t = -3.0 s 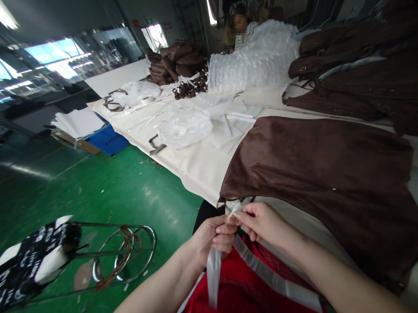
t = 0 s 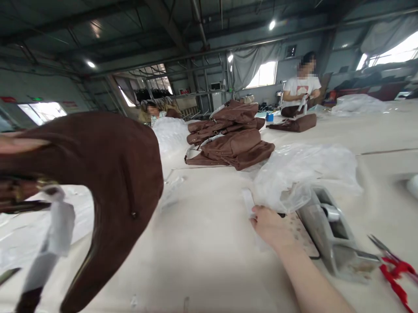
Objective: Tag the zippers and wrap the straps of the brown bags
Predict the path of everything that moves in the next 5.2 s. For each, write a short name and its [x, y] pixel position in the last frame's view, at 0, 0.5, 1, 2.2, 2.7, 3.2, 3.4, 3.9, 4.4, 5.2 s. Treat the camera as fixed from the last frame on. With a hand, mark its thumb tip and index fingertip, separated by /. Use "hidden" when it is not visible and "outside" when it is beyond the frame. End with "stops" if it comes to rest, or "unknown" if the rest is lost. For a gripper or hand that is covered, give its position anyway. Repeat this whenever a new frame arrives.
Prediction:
brown leather shoulder bag: hidden [158, 239] [160, 231] [160, 231] [160, 231] [160, 231] [160, 231] [160, 231] [155, 232] [160, 229]
white zipper-pull sleeve: hidden hidden hidden hidden hidden outside [145, 252] outside outside outside
right hand: [254, 218]/[253, 213] [257, 218]/[257, 223] [247, 214]/[247, 212] [142, 259]/[155, 271] [142, 260]/[154, 274] [142, 268]/[152, 281] [141, 277]/[151, 287] [133, 285]/[147, 295] [127, 285]/[132, 287] [146, 263]/[150, 254]

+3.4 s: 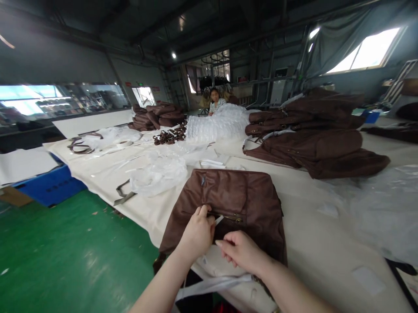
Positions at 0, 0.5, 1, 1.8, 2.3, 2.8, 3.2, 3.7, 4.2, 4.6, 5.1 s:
white zipper-pull sleeve: [217, 222] [185, 275] [172, 293] [182, 256] [194, 269] [197, 286] [205, 280] outside [189, 266] [195, 272] [187, 291]
left hand: [212, 222]/[215, 227] [212, 241]/[209, 255] [204, 255]/[198, 263] [199, 276]/[204, 273] [201, 291]/[206, 285] [204, 300]/[214, 293] [215, 293]/[223, 281] [205, 279]/[207, 281] [192, 269]/[193, 268] [199, 274]/[200, 276] [214, 255]/[204, 274]
right hand: [216, 242]/[223, 255] [214, 246]/[221, 260] [217, 246]/[216, 248] [233, 236]/[232, 229] [227, 248]/[227, 243] [225, 260]/[220, 252] [219, 275]/[215, 267] [220, 247]/[220, 242] [224, 234]/[225, 234] [220, 236]/[223, 235] [228, 222]/[225, 231]

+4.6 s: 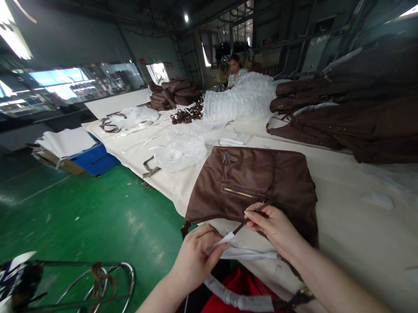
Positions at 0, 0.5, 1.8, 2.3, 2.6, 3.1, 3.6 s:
white zipper-pull sleeve: [221, 243] [214, 258] [239, 241] stops
left hand: [224, 245]/[226, 247] [239, 231]/[229, 246] [267, 211]/[254, 219] [266, 202]/[259, 214] [260, 201]/[262, 210] [259, 202]/[260, 209] [254, 204]/[255, 207]
right hand: [246, 214]/[247, 213] [255, 202]/[249, 210] [275, 208]/[267, 204] [270, 208]/[265, 206] [269, 206]/[268, 209] [261, 206]/[262, 213] [262, 205]/[261, 214]

